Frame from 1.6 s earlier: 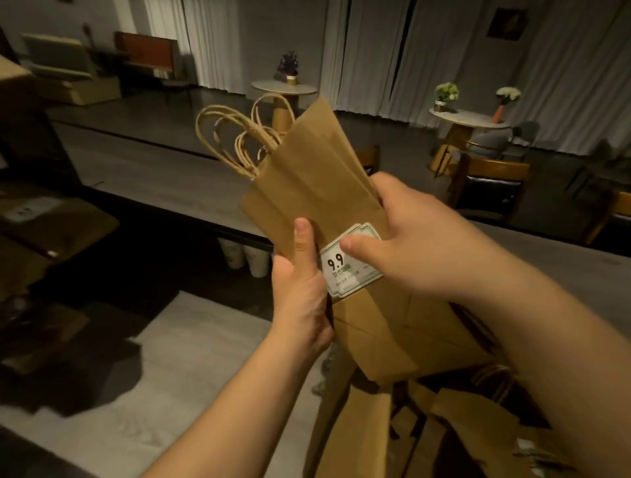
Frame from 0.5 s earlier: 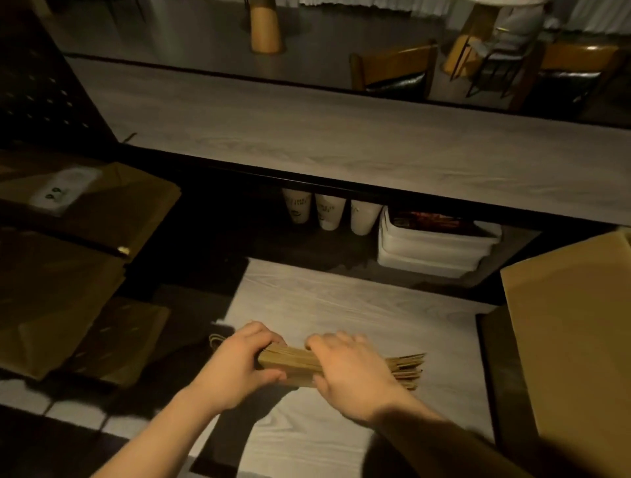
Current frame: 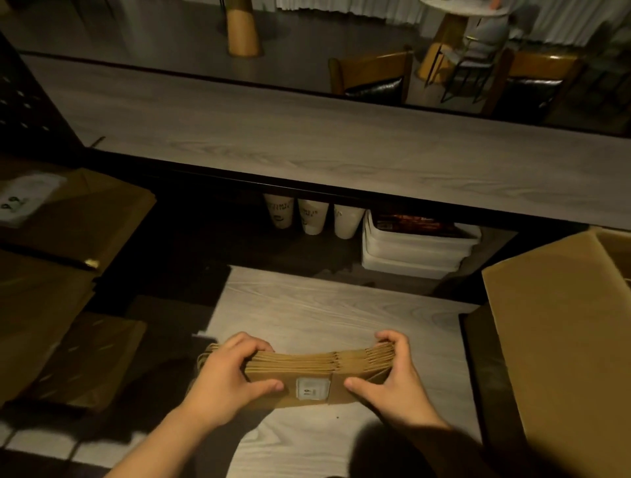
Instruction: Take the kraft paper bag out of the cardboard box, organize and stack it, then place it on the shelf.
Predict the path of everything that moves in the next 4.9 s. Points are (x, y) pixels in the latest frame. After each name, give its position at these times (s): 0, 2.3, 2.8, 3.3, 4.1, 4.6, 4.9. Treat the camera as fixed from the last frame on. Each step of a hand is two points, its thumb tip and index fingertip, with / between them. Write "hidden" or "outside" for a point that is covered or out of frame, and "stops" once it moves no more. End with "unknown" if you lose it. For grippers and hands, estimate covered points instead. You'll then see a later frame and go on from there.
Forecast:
stack of kraft paper bags: (311, 375) hidden hidden (151, 282) hidden hidden hidden

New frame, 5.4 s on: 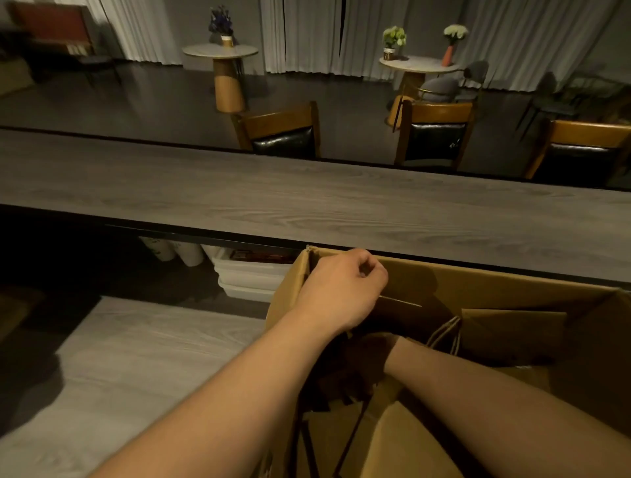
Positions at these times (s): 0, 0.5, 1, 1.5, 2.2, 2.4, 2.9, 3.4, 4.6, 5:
stack of kraft paper bags: (340, 419) (414, 364) (407, 274) (411, 289) (381, 273) (385, 285) (459, 222) (377, 220) (377, 234) (423, 307)
left hand: (387, 263)/(389, 270) (399, 240)/(392, 257) (387, 264)/(371, 236) (415, 261)/(394, 228) (342, 228)/(295, 204) (385, 251)/(340, 211) (424, 274)/(408, 240) (379, 244)/(365, 216) (385, 253)/(372, 175) (399, 252)/(418, 271)
right hand: (365, 381)/(353, 365) (400, 338)/(404, 320) (429, 261)/(472, 205) (424, 244)/(436, 225) (409, 291)/(421, 221) (408, 296)/(405, 284) (477, 228)/(489, 204) (415, 287)/(408, 296) (392, 364)/(389, 346) (452, 231)/(470, 204)

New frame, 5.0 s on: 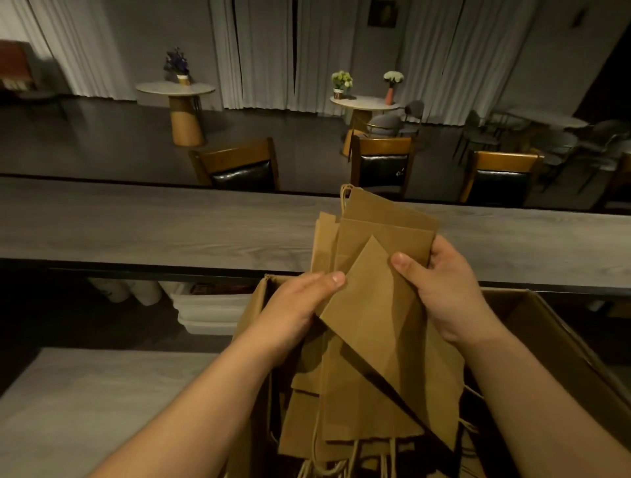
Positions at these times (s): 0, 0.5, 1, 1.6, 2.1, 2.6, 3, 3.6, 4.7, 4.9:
stack of kraft paper bags: (370, 320) (356, 332) (360, 328) (358, 309) (364, 313) (365, 326) (351, 326) (336, 306) (374, 307) (367, 315)
left hand: (343, 273)/(362, 288) (328, 275)/(339, 274) (339, 267)/(328, 261) (308, 259)/(322, 266) (316, 265)/(324, 262) (311, 258)/(328, 262) (346, 283)/(340, 281) (311, 262)/(319, 264) (306, 248)/(332, 267) (352, 290)/(320, 248)
right hand: (388, 251)/(402, 227) (356, 274)/(369, 262) (385, 264)/(414, 288) (397, 257)/(417, 243) (397, 261)/(406, 248) (379, 277)/(380, 254) (384, 255)/(391, 242) (369, 311)/(339, 270) (406, 254)/(386, 276) (381, 256)/(393, 233)

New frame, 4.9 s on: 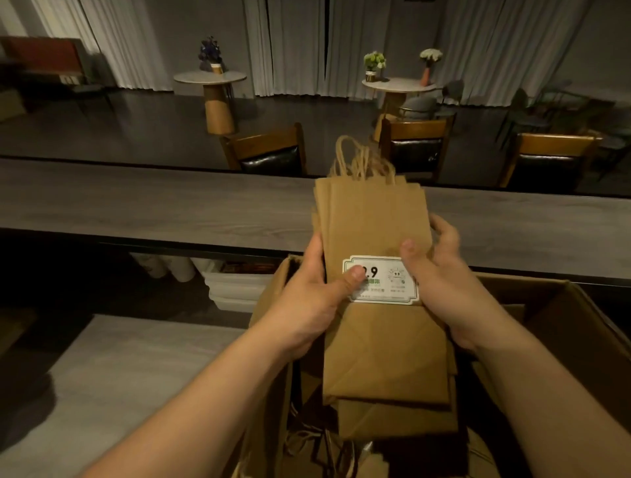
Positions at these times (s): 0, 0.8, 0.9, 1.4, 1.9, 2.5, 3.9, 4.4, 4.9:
stack of kraft paper bags: (385, 296) (61, 284) (55, 327) (51, 416) (57, 418) (55, 425) outside outside outside
left hand: (370, 270)/(340, 228) (12, 270)/(76, 264) (21, 307)/(30, 305) (30, 432)/(47, 401) (12, 442)/(32, 393) (19, 422)/(23, 393) unknown
right hand: (401, 237)/(416, 216) (14, 272)/(18, 233) (28, 311)/(30, 279) (45, 418)/(61, 392) (86, 440)/(144, 368) (72, 439)/(119, 403) (6, 327)/(34, 321) unknown

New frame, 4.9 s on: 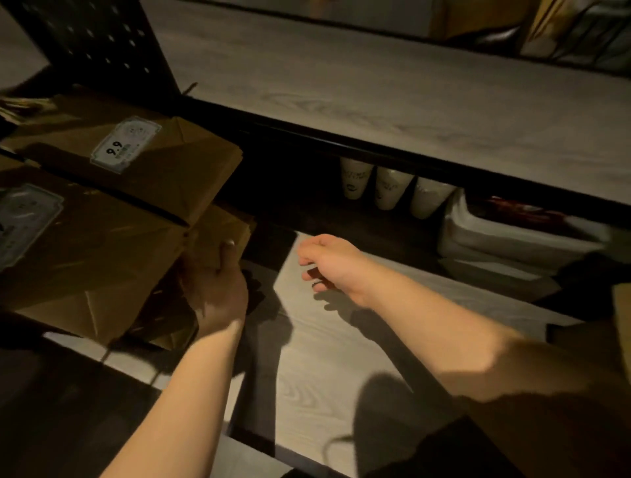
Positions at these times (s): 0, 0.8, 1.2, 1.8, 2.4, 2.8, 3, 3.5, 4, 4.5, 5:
left hand: (215, 237)/(197, 236) outside outside outside outside outside outside outside outside outside outside
right hand: (298, 248)/(300, 246) outside outside outside outside outside outside outside outside outside unknown

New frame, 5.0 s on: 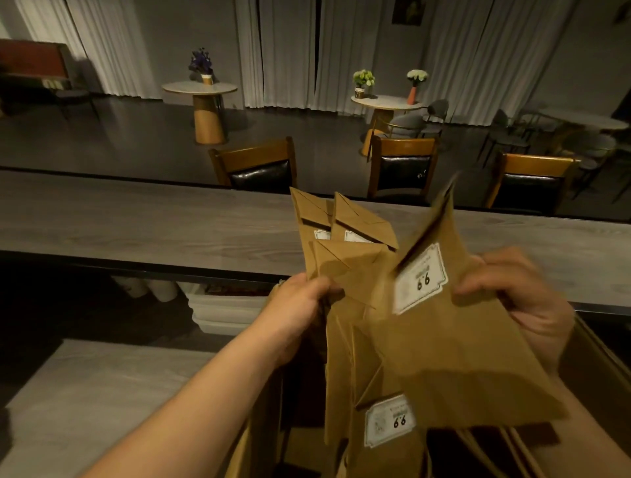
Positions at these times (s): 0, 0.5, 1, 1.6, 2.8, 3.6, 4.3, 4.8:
stack of kraft paper bags: (370, 325) (369, 314) (365, 271) (365, 285) (336, 262) (361, 274) (359, 255) (348, 265)
small bunch of kraft paper bags: hidden hidden hidden hidden outside outside outside (372, 448)
left hand: (338, 280)/(343, 283) (328, 262)/(339, 272) (322, 259)/(332, 253) (315, 255)/(326, 253) (329, 261)/(311, 236) (351, 285)/(334, 251) (354, 287)/(341, 248) (355, 280)/(316, 217)
right hand: (464, 292)/(454, 283) (395, 325)/(426, 324) (393, 296)/(396, 282) (404, 294)/(393, 280) (409, 262)/(384, 273) (408, 258)/(409, 234) (340, 449)/(342, 443) (380, 409)/(377, 414)

